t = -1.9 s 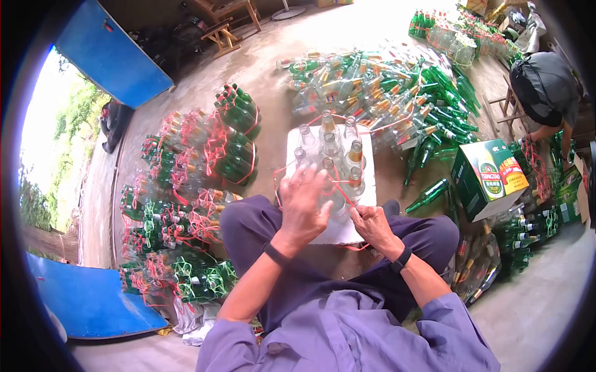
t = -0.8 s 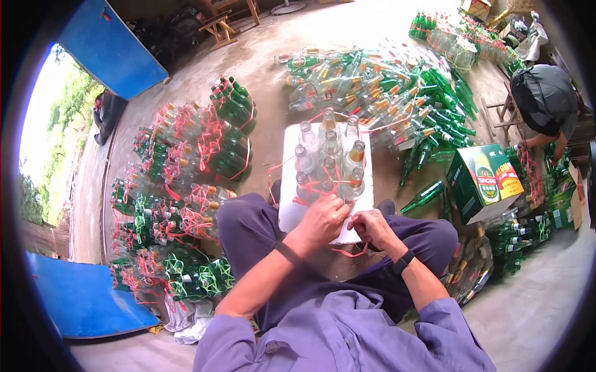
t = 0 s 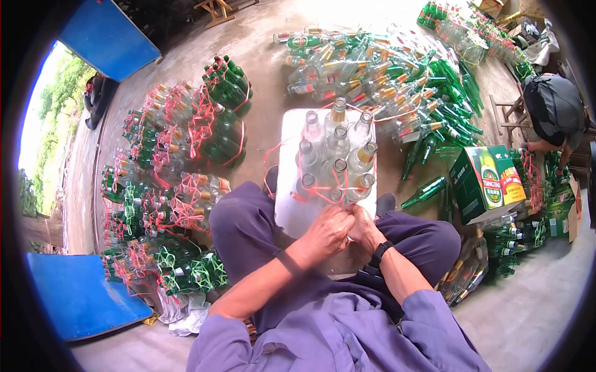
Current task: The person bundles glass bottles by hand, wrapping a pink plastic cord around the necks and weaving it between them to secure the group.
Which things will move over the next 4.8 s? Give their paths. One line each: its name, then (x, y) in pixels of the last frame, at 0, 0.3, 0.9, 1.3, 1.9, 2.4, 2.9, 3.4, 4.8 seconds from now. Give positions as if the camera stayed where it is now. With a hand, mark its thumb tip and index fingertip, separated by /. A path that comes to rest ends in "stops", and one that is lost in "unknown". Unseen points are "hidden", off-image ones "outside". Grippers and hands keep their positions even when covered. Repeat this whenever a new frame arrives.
pink plastic cord: (343, 203) (343, 200) (340, 212) (345, 206) (346, 199) (356, 195) (354, 198) (360, 200) (367, 170)
left hand: (346, 236)/(347, 227) (347, 233)/(347, 229) (347, 250)/(347, 245) (297, 282)/(303, 273) (237, 99)/(250, 97) (349, 199)/(358, 167) (345, 196)/(354, 167) (345, 197)/(356, 170) (359, 187)/(374, 166)
right hand: (347, 205)/(339, 207) (339, 213)/(335, 206) (345, 210)/(337, 215) (352, 201)/(349, 210) (350, 202)/(347, 212) (357, 197)/(354, 207) (356, 202)/(355, 210) (364, 207)/(367, 213) (355, 172)/(360, 175)

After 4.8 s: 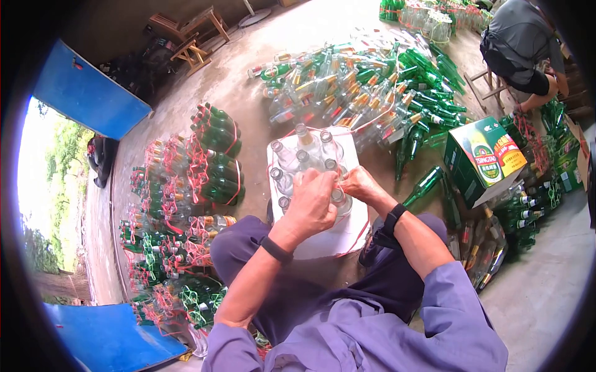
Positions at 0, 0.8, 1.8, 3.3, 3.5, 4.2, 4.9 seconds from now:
pink plastic cord: (338, 184) (328, 183) (346, 189) (342, 155) (339, 158) (335, 158) (336, 163)
left hand: (328, 202)/(336, 181) (300, 182)/(301, 172) (343, 203)/(342, 188) (336, 203)/(338, 184) (331, 197)/(331, 179) (333, 168)/(325, 159) (334, 170)/(324, 157)
right hand: (331, 188)/(340, 189) (334, 184)/(343, 192) (353, 188)/(362, 196) (341, 154)/(352, 155) (338, 160)/(344, 165) (329, 158)/(336, 164) (337, 158)/(349, 168)

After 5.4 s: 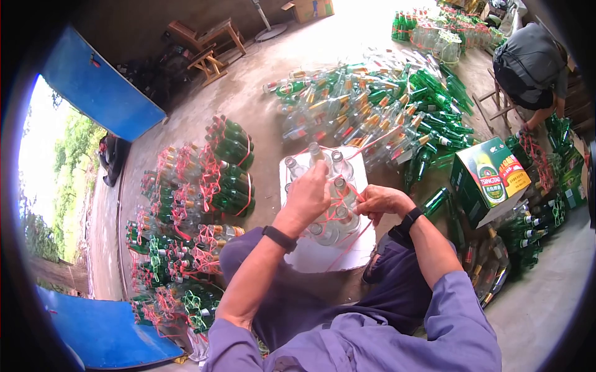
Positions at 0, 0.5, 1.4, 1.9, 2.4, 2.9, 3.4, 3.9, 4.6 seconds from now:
pink plastic cord: (352, 193) (352, 196) (347, 187) (335, 181) (346, 182) (353, 244) (347, 251) (307, 238) (336, 254)
left hand: (325, 184)/(324, 173) (318, 185)/(314, 176) (312, 183)/(309, 178) (303, 166)/(304, 166) (303, 182)/(308, 173) (334, 273)/(331, 270) (328, 296)/(324, 290) (222, 262)/(215, 260) (244, 285)/(246, 284)
right hand: (359, 211)/(365, 215) (355, 212)/(357, 217) (349, 195)/(354, 204) (348, 181)/(355, 189) (350, 187)/(362, 200) (356, 194)/(366, 200) (353, 197)/(363, 202) (358, 192)/(366, 196) (358, 194)/(363, 197)

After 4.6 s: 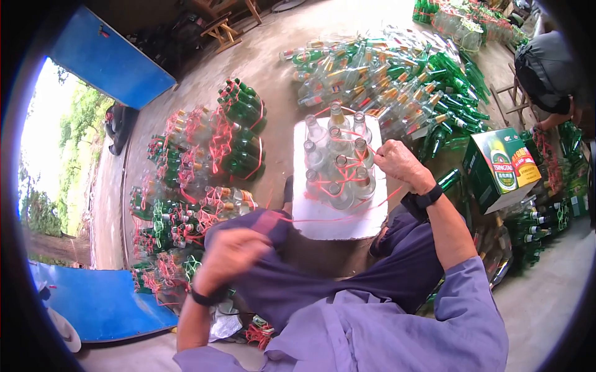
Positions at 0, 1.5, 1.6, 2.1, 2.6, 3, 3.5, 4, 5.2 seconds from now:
bundle of clear glass bottles: (339, 160) (340, 148) (339, 146) (335, 146) (336, 156) (324, 159) (323, 159) (331, 154) (330, 153)
pink plastic cord: (354, 216) (376, 205) (369, 201) (369, 205) (373, 212) (357, 233) (356, 235) (365, 149) (353, 150)
left hand: (254, 244)/(257, 243) (365, 172)/(372, 148) (365, 171)/(370, 147) (348, 191)/(348, 166) (338, 201)/(316, 191) (296, 186)/(287, 177) (330, 183)/(327, 159) (358, 167)/(359, 144) (323, 147)/(322, 139)
right hand: (378, 157)/(383, 161) (369, 110)/(378, 111) (361, 107)/(367, 107) (362, 114)/(358, 117) (362, 118)/(359, 117) (368, 145)/(369, 158) (366, 151)/(365, 160) (366, 155)/(369, 159) (366, 148)/(368, 152)

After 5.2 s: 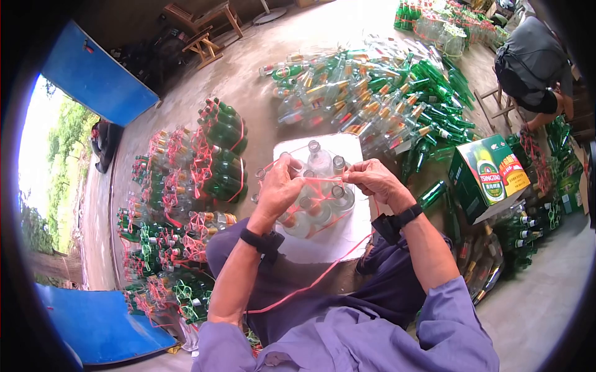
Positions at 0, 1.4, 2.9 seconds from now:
pink plastic cord: (331, 179) (354, 245) (350, 208)
left hand: (299, 179)/(298, 169) (346, 194)/(341, 175) (327, 227)/(325, 211)
right hand: (344, 177)/(346, 180) (355, 185)/(371, 187) (338, 154)/(342, 158)

